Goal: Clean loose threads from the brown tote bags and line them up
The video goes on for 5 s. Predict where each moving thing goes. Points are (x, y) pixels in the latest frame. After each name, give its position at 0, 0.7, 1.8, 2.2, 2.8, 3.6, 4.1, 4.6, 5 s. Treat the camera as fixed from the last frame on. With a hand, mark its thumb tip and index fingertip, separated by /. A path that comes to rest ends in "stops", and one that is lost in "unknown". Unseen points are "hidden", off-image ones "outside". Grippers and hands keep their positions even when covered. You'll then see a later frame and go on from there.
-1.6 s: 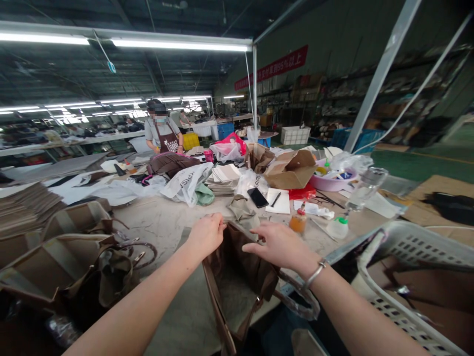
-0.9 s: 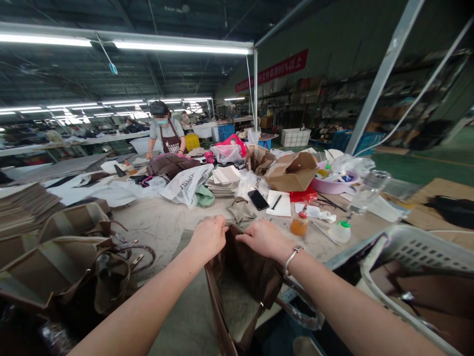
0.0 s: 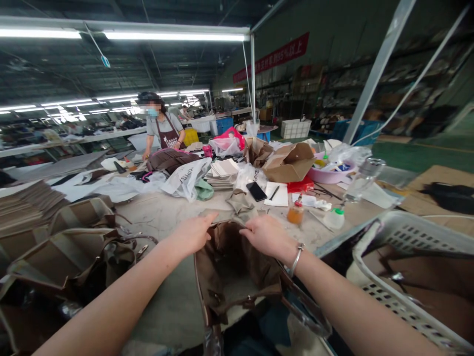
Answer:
brown tote bag: (236, 275) (243, 272) (243, 266) (245, 269) (244, 271) (245, 270) (243, 270) (238, 274) (239, 275)
left hand: (208, 237)/(218, 214) (237, 225)/(240, 223) (229, 230)/(227, 219) (231, 225)/(228, 226) (227, 224)/(226, 223) (227, 222)/(229, 226) (227, 221)/(227, 226) (228, 227)/(224, 222) (227, 222)/(229, 223)
right hand: (242, 230)/(250, 236) (245, 229)/(254, 232) (239, 221)/(245, 219) (245, 215)/(247, 217) (243, 214)/(246, 218) (242, 216)/(244, 217) (235, 218)/(236, 214) (239, 217)/(237, 218) (240, 217)/(238, 218)

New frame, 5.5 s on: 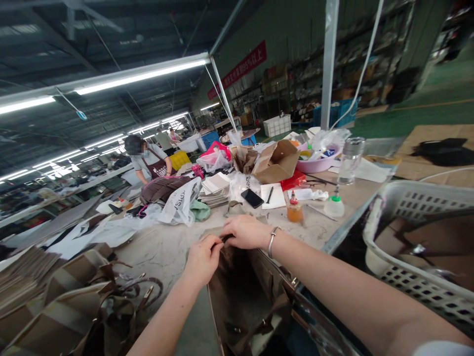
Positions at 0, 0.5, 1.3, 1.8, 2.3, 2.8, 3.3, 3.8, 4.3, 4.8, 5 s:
brown tote bag: (246, 300) (246, 301) (248, 298) (246, 303) (246, 307) (245, 303) (234, 329) (243, 327) (237, 319) stops
left hand: (220, 243)/(222, 246) (220, 244)/(218, 242) (219, 244)/(221, 244) (216, 254)/(218, 255) (217, 256)/(221, 258) (213, 263)/(213, 268) (215, 268)/(221, 268) (222, 269)/(228, 265) (225, 266)/(230, 267) (228, 261)/(229, 265) (230, 260)/(230, 261)
right hand: (228, 243)/(222, 239) (226, 239)/(223, 240) (229, 238)/(227, 236) (230, 238)/(230, 238) (230, 238)/(230, 238) (229, 243)/(228, 245) (232, 263)/(216, 246) (226, 266)/(222, 264) (231, 257)/(232, 255) (232, 255)/(235, 250) (232, 255)/(236, 250)

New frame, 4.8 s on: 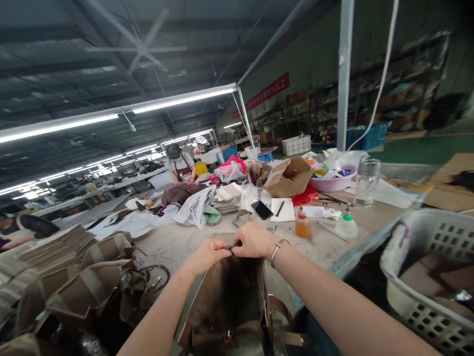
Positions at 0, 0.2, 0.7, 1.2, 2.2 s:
brown tote bag: (228, 307) (230, 307) (234, 309) (238, 301) (249, 310)

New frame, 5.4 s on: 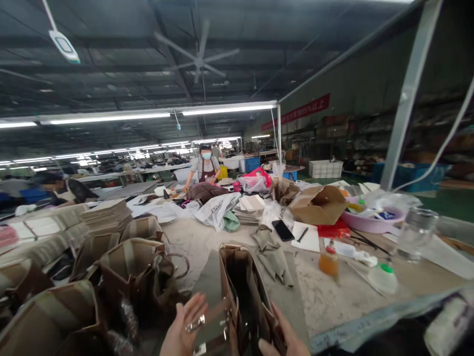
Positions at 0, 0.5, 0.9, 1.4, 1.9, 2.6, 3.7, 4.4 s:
brown tote bag: (247, 307) (247, 312) (247, 318) (251, 317) (252, 313) (261, 317) (255, 310) (256, 309)

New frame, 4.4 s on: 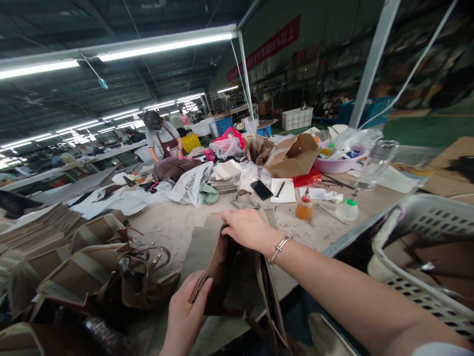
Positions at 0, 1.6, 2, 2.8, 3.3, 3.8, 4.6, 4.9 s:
brown tote bag: (237, 283) (232, 280) (229, 275) (229, 276) (234, 284) (247, 280) (238, 281) (231, 290)
left hand: (210, 283)/(212, 275) (220, 237)/(220, 243) (225, 235)/(224, 225) (222, 224)/(220, 232) (227, 226)/(225, 233) (218, 225)/(216, 232) (185, 276)/(187, 256) (222, 254)/(224, 240)
right hand: (223, 232)/(225, 221) (222, 230)/(226, 228) (253, 225)/(249, 212) unknown

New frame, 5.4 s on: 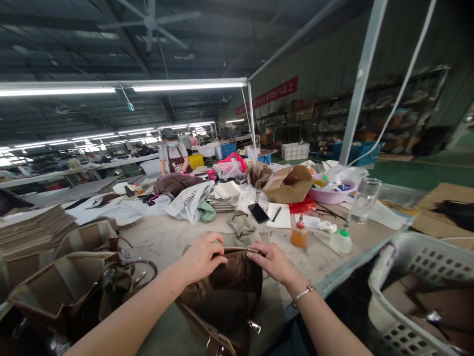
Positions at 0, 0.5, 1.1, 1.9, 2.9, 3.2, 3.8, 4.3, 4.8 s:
left hand: (227, 260)/(223, 262) (224, 252)/(217, 257) (223, 250)/(215, 255) (221, 255)/(212, 257) (213, 248)/(209, 253) (214, 249)/(210, 254) (201, 263)/(198, 257) (196, 260)/(194, 262) (205, 264)/(203, 259)
right hand: (250, 255)/(246, 256) (250, 251)/(243, 252) (240, 251)/(239, 250) (232, 249)/(238, 253) (231, 250)/(238, 256) (223, 257)/(234, 255) (225, 252)/(230, 255) stops

